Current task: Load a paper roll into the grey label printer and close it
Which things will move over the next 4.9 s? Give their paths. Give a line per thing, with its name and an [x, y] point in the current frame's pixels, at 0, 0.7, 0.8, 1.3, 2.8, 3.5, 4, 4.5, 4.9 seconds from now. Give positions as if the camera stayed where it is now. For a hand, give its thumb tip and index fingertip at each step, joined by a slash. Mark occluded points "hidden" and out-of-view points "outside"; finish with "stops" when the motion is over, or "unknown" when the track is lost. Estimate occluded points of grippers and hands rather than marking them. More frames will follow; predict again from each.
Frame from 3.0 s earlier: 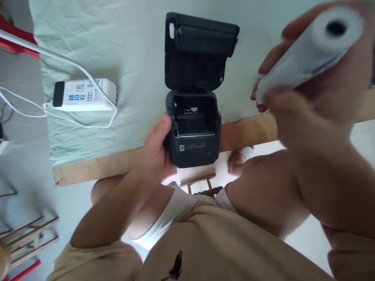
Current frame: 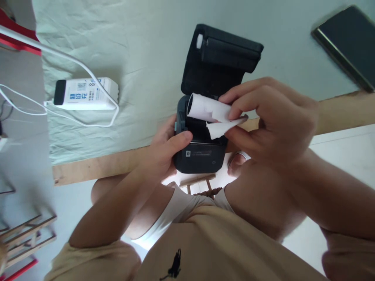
thin white paper roll with wide black core: [210, 110] [205, 123] [205, 125] [203, 128] hidden hidden hidden [208, 126] [207, 125]
left hand: [197, 127]/[197, 119] [198, 127]/[197, 123] [198, 127]/[195, 124] [204, 145]/[193, 115] [197, 124]/[193, 117] [196, 126]/[192, 117] [180, 107]/[192, 118] [178, 104]/[192, 115] [191, 116]/[198, 120]
right hand: [234, 116]/[233, 126] [217, 125]/[221, 130] [216, 130]/[222, 137] [206, 158]/[213, 149] [214, 136]/[240, 141] [215, 135]/[246, 138] [214, 144]/[240, 136] [242, 110]/[262, 116] [214, 119]/[216, 118]

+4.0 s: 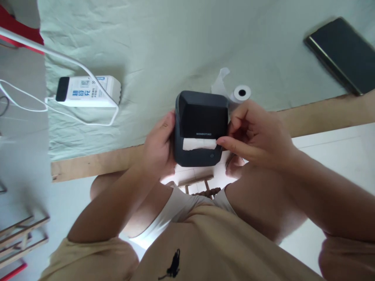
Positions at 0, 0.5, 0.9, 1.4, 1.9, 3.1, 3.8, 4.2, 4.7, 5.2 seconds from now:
thick white paper roll with small core: [239, 96] [239, 96] [239, 96] [239, 96] [239, 96] [242, 103] [243, 99] [245, 93] [220, 109] [205, 124]
thin white paper roll with wide black core: hidden [208, 123] [207, 122] [267, 100] [293, 73] [285, 71] stops
left hand: [182, 104]/[193, 117] [180, 102]/[193, 114] [193, 113]/[198, 118] [192, 115]/[200, 119] [194, 113]/[197, 117] [192, 116]/[198, 113] [191, 113]/[197, 113] [193, 112]/[197, 116] [191, 111]/[196, 119] [190, 112]/[195, 116]
right hand: [214, 141]/[238, 133] [240, 107]/[259, 113] [214, 117]/[216, 116] [254, 106]/[246, 78] [261, 91]/[270, 75] [235, 115]/[233, 96] [243, 115]/[229, 90] [239, 108]/[239, 75] [222, 120]/[224, 116] [217, 133]/[221, 139]

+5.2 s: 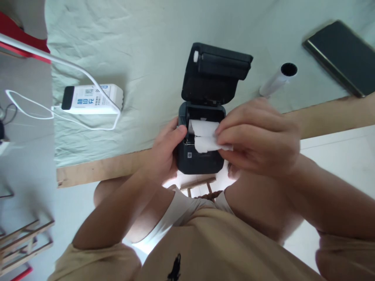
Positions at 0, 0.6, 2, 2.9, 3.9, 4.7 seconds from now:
grey label printer: [202, 134] [202, 134] [202, 138] [204, 134] [210, 142] [207, 136]
thick white paper roll with small core: [205, 131] [205, 133] hidden [209, 132] [213, 142] [297, 83]
left hand: [190, 119]/[195, 122] [206, 145]/[189, 111] [184, 113]/[194, 124] [183, 111]/[196, 119] [197, 141]/[205, 121] [192, 124]/[200, 118]
right hand: [218, 139]/[222, 145] [236, 123]/[245, 105] [217, 134]/[211, 106] [238, 119]/[237, 111] [226, 141]/[216, 133] [260, 98]/[267, 77]

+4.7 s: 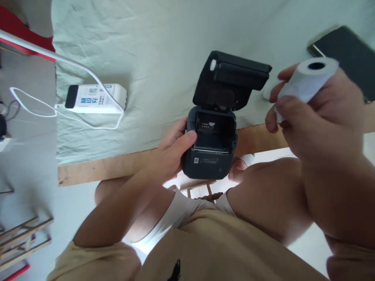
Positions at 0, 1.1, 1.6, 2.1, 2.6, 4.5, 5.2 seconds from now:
thick white paper roll with small core: [304, 87] [250, 106] stops
thin white paper roll with wide black core: [289, 84] [289, 84] [284, 85] [242, 125] [206, 133] hidden hidden
left hand: [197, 126]/[204, 120] [198, 128]/[203, 123] [198, 127]/[203, 123] [198, 122]/[200, 125] [197, 122]/[201, 121] [210, 158]/[184, 102] [184, 118]/[199, 112]

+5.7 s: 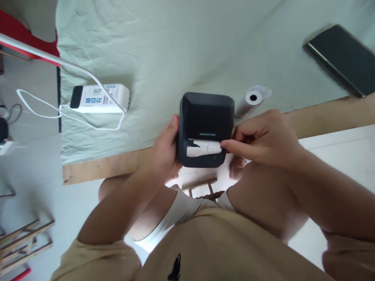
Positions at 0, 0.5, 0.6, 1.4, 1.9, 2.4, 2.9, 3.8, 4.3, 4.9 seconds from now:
thick white paper roll with small core: [249, 102] [249, 102] [249, 102] [249, 102] [249, 102] [249, 102] [249, 102] [250, 104] [248, 113] [271, 99]
thin white paper roll with wide black core: hidden [210, 119] [213, 118] [294, 89] [336, 74] [296, 77] [292, 75] stops
left hand: [181, 107]/[195, 120] [183, 109]/[203, 115] [185, 108]/[204, 115] [182, 108]/[200, 117] [178, 108]/[199, 117] [179, 108]/[201, 118] [178, 108]/[199, 118] [180, 109]/[200, 118] [182, 109]/[203, 116] [203, 114]/[206, 117]
right hand: [217, 143]/[246, 156] [228, 109]/[224, 113] [223, 112]/[217, 114] unknown

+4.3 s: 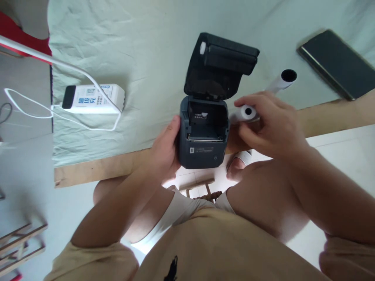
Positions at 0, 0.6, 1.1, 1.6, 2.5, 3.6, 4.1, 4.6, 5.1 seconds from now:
thick white paper roll with small core: [243, 115] [264, 102] [209, 118] [206, 127] [205, 131] [205, 133] hidden hidden hidden
left hand: [177, 110]/[199, 118] [197, 117]/[201, 119] [200, 124]/[197, 123] [199, 123]/[197, 121] [205, 146]/[192, 114] [207, 147]/[189, 111] [183, 122]/[191, 112] [180, 113]/[194, 113] [199, 125]/[195, 114]
right hand: [243, 123]/[232, 108] [246, 123]/[257, 100] [212, 121]/[217, 124] [219, 132]/[224, 140] [207, 151]/[212, 157] unknown

